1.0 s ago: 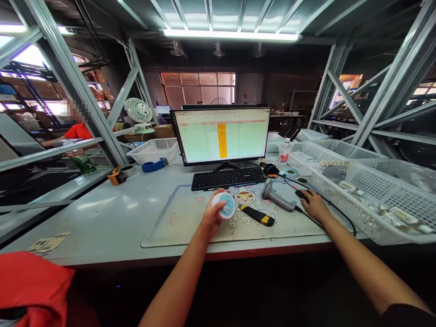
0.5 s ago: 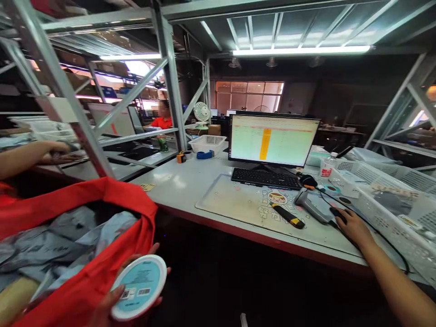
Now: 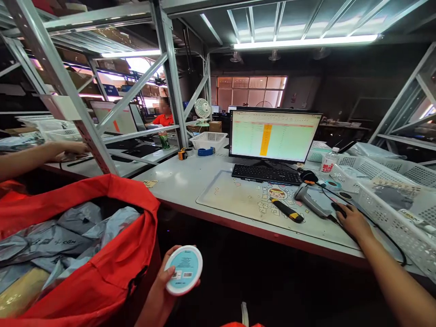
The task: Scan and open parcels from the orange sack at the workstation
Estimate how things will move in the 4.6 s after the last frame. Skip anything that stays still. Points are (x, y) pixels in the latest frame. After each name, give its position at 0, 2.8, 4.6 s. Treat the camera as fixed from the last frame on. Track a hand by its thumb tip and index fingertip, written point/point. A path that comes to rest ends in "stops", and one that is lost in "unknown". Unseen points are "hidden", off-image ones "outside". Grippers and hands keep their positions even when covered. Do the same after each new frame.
yellow padded envelope: (22, 291) hidden (244, 221)
grey barcode scanner: (310, 200) hidden (304, 188)
left hand: (178, 261)/(178, 245) (33, 276)/(34, 278) (227, 213)/(226, 208)

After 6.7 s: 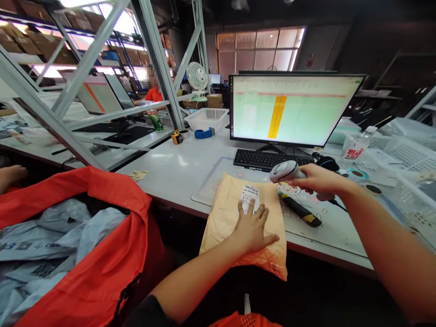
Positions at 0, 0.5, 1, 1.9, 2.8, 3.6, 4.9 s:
yellow padded envelope: (245, 223) (243, 226) (243, 223) (237, 192) (244, 200) (248, 198) (237, 232)
grey barcode scanner: (290, 173) (326, 184) (330, 190) stops
black and yellow utility knife: (300, 210) (300, 210) (300, 210) (313, 193) (253, 194) (318, 208) (318, 208)
left hand: (282, 235)/(270, 208) (257, 283)/(265, 238) (257, 264)/(264, 237) (208, 178)/(206, 173) (232, 182)/(233, 185) (250, 179)/(248, 184) (249, 191)/(246, 186)
right hand: (288, 182)/(290, 182) (319, 184)/(332, 183) (295, 169)/(296, 163) (312, 196)/(309, 188) (253, 196)/(251, 188) (247, 199)/(248, 190) (279, 206)/(276, 196)

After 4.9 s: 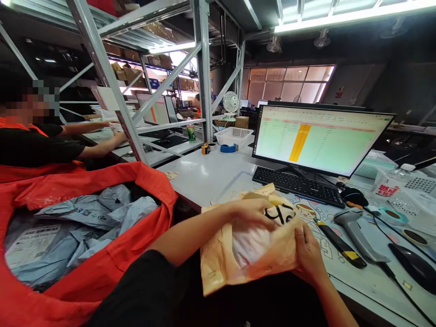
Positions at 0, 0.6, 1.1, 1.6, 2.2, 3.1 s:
grey barcode scanner: (357, 232) (357, 232) (357, 232) (345, 225) (327, 217) (362, 236)
white and yellow lettered pouch: (251, 242) (257, 216) (260, 201) (258, 208) (259, 210) (256, 206)

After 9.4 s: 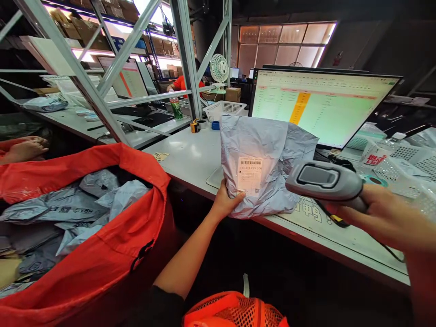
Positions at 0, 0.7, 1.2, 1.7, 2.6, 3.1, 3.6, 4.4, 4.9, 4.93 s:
grey barcode scanner: (328, 184) (351, 193) (348, 199) stops
black and yellow utility knife: (334, 215) (334, 215) (334, 215) (334, 215) (255, 170) (257, 191) (308, 194) (300, 199) stops
grey China Post mailer: (266, 166) (196, 146) (194, 143) (199, 148) (258, 196) (253, 191) (257, 192) (259, 195) (258, 192) (258, 191)
left hand: (243, 193)/(232, 179) (205, 174)/(190, 169) (207, 175)/(191, 169) (206, 175)/(194, 171) (237, 210)/(231, 186) (235, 203)/(228, 186) (248, 184)/(248, 181) (255, 188)/(248, 186) (256, 190)/(244, 190) (256, 189)/(244, 189)
right hand: (333, 204)/(339, 206) (343, 196)/(354, 194) (306, 171)/(312, 170) (307, 172)/(307, 167) (268, 167)/(265, 161) (270, 187)/(263, 187) (311, 195)/(310, 187) (249, 179)/(246, 170) (237, 171)/(228, 162) (237, 170)/(228, 162)

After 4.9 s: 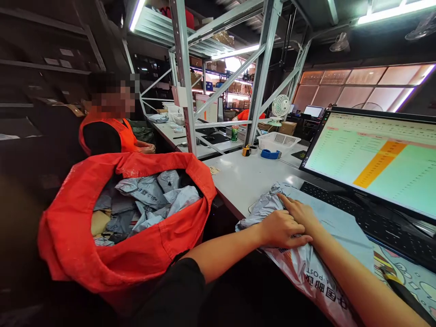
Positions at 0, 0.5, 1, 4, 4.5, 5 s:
grey China Post mailer: (313, 247) (302, 239) (305, 245) hidden hidden hidden
flat white box: hidden (283, 234) (283, 234) (278, 190) (319, 199) (341, 215)
left hand: (313, 244)/(295, 237) (283, 271)/(270, 278) (256, 224)/(252, 221) (263, 216)/(259, 207) (305, 230)/(298, 212) (320, 245)/(313, 227)
right hand: (287, 209)/(278, 197) (286, 200)/(283, 199) (286, 203)/(282, 203) outside outside outside

